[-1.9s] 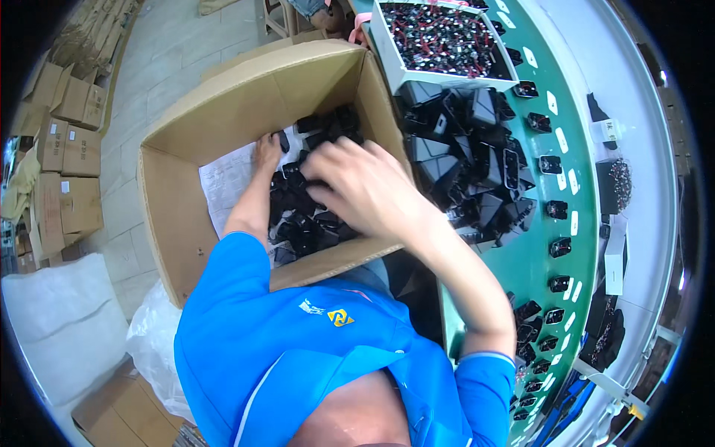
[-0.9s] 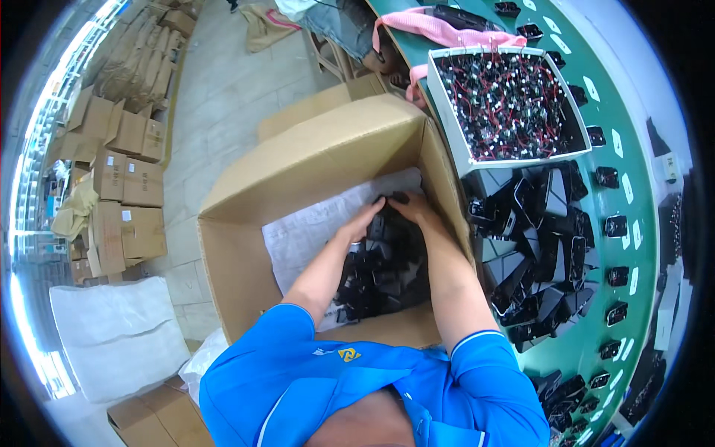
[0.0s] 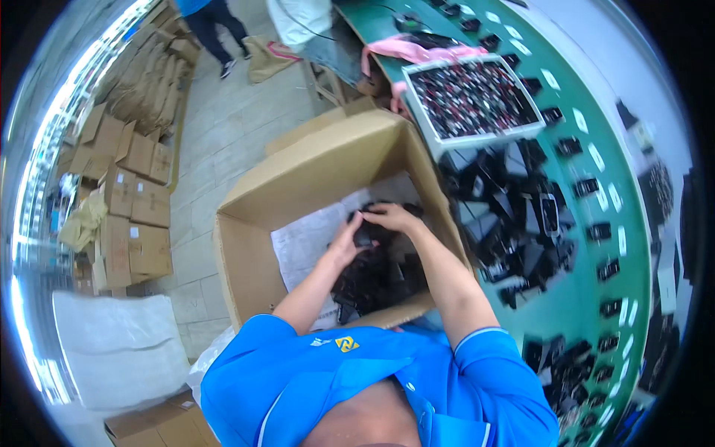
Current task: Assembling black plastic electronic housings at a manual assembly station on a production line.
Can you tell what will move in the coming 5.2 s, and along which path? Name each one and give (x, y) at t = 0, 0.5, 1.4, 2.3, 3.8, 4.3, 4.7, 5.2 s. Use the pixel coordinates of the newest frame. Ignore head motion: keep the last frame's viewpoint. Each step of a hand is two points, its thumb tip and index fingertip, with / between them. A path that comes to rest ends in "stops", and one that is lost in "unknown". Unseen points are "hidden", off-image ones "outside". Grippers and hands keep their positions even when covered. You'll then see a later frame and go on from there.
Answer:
bunch of black plastic housings: (370, 227) (429, 210) (567, 297) (554, 268) hidden hidden hidden hidden
bunch of black plastic housings: hidden (374, 273) (374, 273) (374, 273) (382, 270) (384, 247) (350, 223) (532, 247)
left hand: (358, 214)/(368, 213) (382, 185)/(381, 164) (552, 306)/(543, 272) (509, 339)/(537, 312) (359, 260)/(375, 266) (371, 248)/(376, 240) (333, 227)/(332, 208) (513, 255)/(508, 190)
right hand: (363, 218)/(368, 212) (396, 187)/(399, 164) (586, 279)/(582, 260) (579, 217)/(579, 198) (397, 251)/(411, 241) (384, 248)/(389, 233) (348, 228)/(350, 198) (528, 263)/(544, 212)

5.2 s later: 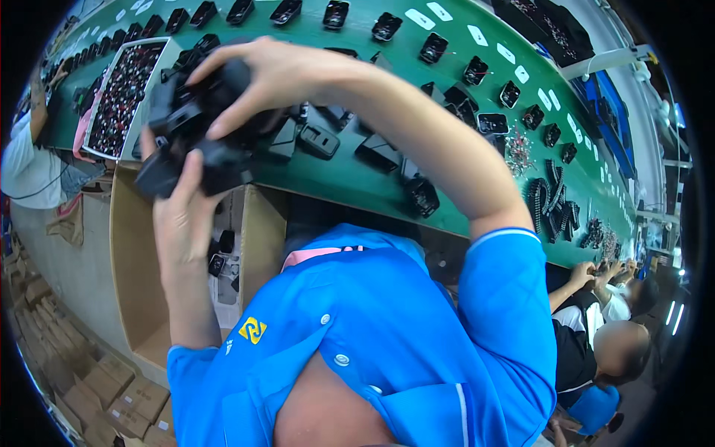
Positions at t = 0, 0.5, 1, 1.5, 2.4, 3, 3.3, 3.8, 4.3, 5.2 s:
bunch of black plastic housings: (201, 129) (391, 96) (379, 105) (368, 124) (357, 129) hidden hidden hidden hidden hidden
bunch of black plastic housings: hidden hidden hidden (207, 241) (207, 241) (207, 241) (207, 241) (203, 235) (212, 219) (225, 206)
left hand: (194, 156)/(160, 124) (398, 106)/(340, 69) (379, 115)/(336, 85) (340, 153)/(291, 121) (300, 183)/(279, 160) (368, 201)/(365, 191) (358, 204)/(358, 191) (200, 244)/(184, 243) (213, 246)/(216, 246) (206, 206)/(203, 201)
right hand: (212, 141)/(199, 90) (414, 99)/(397, 71) (420, 102)/(409, 72) (392, 117)/(374, 77) (343, 150)/(313, 130) (316, 178)/(302, 172) (328, 168)/(306, 159) (369, 187)/(353, 162) (214, 259)/(199, 249) (209, 203)/(201, 185)

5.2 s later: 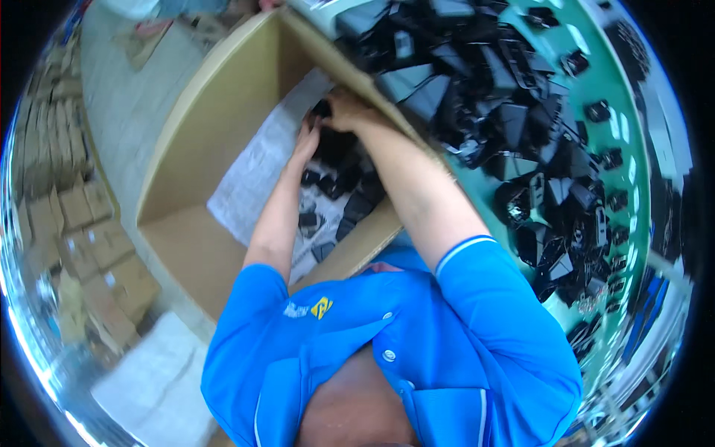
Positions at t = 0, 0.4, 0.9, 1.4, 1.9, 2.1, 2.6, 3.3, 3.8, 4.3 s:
bunch of black plastic housings: (333, 132) (332, 146) (291, 150) (346, 112) (610, 230) (605, 226) (577, 252) (578, 267) stops
left hand: (319, 119)/(315, 112) (321, 141)/(335, 144) (281, 138)/(298, 134) (321, 72)/(345, 58) (627, 257)/(628, 233) (624, 256)/(625, 232) (598, 270)/(600, 254) (605, 277)/(613, 265) (596, 272)/(603, 263) (535, 343)/(537, 346)
right hand: (324, 119)/(326, 96) (320, 139)/(332, 117) (282, 152)/(292, 141) (375, 102)/(393, 49) (613, 264)/(629, 249) (609, 261)/(624, 243) (582, 292)/(604, 276) (578, 312)/(587, 323) (566, 346)/(569, 339) (555, 338)/(560, 340)

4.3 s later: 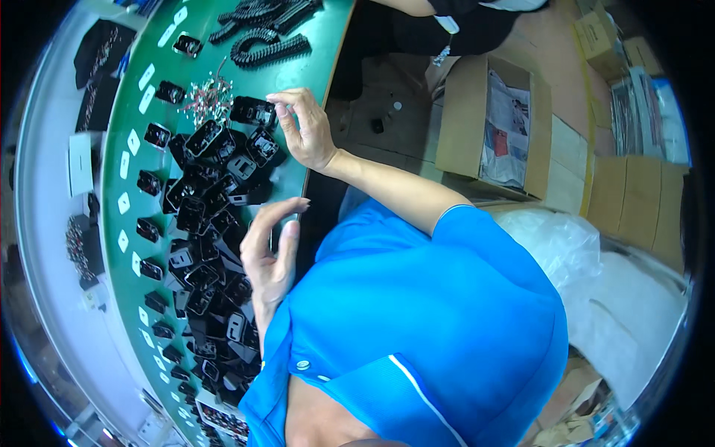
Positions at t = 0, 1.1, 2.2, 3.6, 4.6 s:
black plastic housing: (378, 125) (378, 125) (382, 134) (224, 126) hidden
bunch of black plastic housings: hidden hidden hidden (337, 403) (349, 312)
left hand: (298, 222)/(299, 203) (317, 101)/(330, 86) (314, 124)/(315, 116) (263, 386)/(248, 386) (322, 329)/(318, 329)
right hand: (279, 109)/(273, 99) (388, 166)/(388, 164) (386, 142)/(387, 144) (204, 146)/(205, 139) (319, 361)/(317, 355)

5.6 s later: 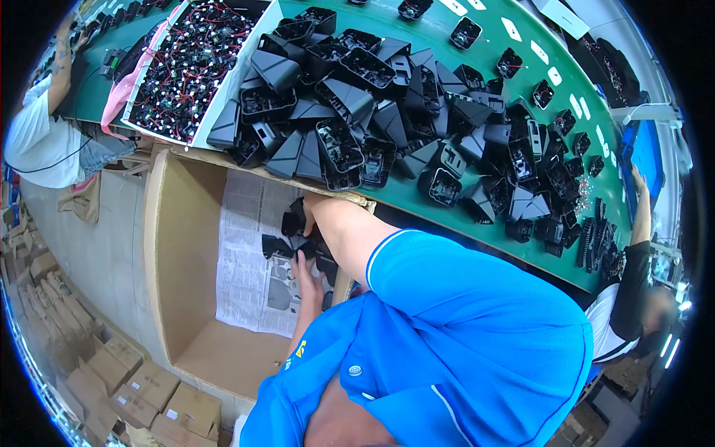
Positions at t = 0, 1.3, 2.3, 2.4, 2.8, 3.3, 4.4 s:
bunch of black plastic housings: (295, 235) (192, 255) (545, 178) (542, 179) (549, 179) stops
black plastic housing: hidden hidden hidden hidden (540, 150) (541, 142) (376, 11)
black plastic housing: hidden hidden hidden hidden (590, 202) (578, 183) hidden
left hand: (297, 254)/(298, 251) (193, 278)/(167, 252) (541, 198)/(554, 166) (536, 197)/(550, 164) (535, 186)/(554, 153) (535, 163)/(544, 132) (387, 28)/(391, 6)
right hand: (300, 238)/(303, 224) (215, 277)/(191, 251) (550, 213)/(553, 190) (553, 213)/(556, 190) (578, 202)/(588, 181) (565, 190)/(582, 163) (588, 229)/(595, 220)

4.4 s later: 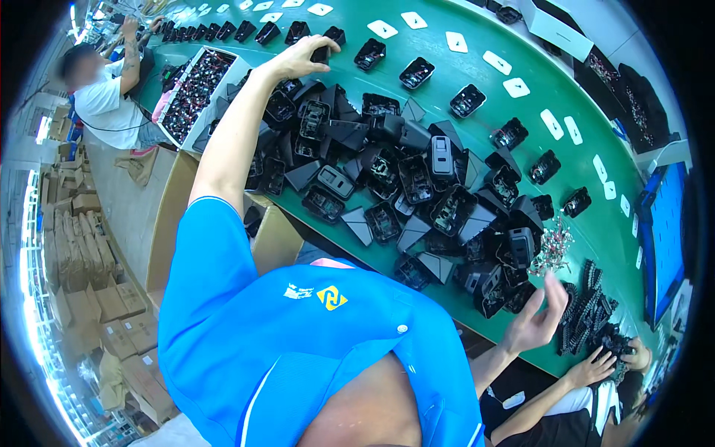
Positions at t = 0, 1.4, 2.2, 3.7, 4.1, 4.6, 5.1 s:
pair of black plastic housings: hidden (262, 221) (203, 202) hidden hidden hidden hidden
handful of black plastic housings: hidden (255, 267) (255, 267) (255, 267) (272, 272) (294, 226) (227, 213)
left hand: (331, 66)/(338, 46) (277, 228)/(248, 218) (216, 197)/(206, 196) (204, 186)/(189, 183) (289, 273)/(265, 264) (307, 236)/(296, 220) (244, 213)/(232, 194)
right hand: (533, 287)/(544, 276) (410, 282)/(416, 278) (336, 246)/(326, 241) (341, 248)/(330, 247) (359, 239)/(341, 238) (348, 241)/(340, 238) (343, 242)/(332, 232)

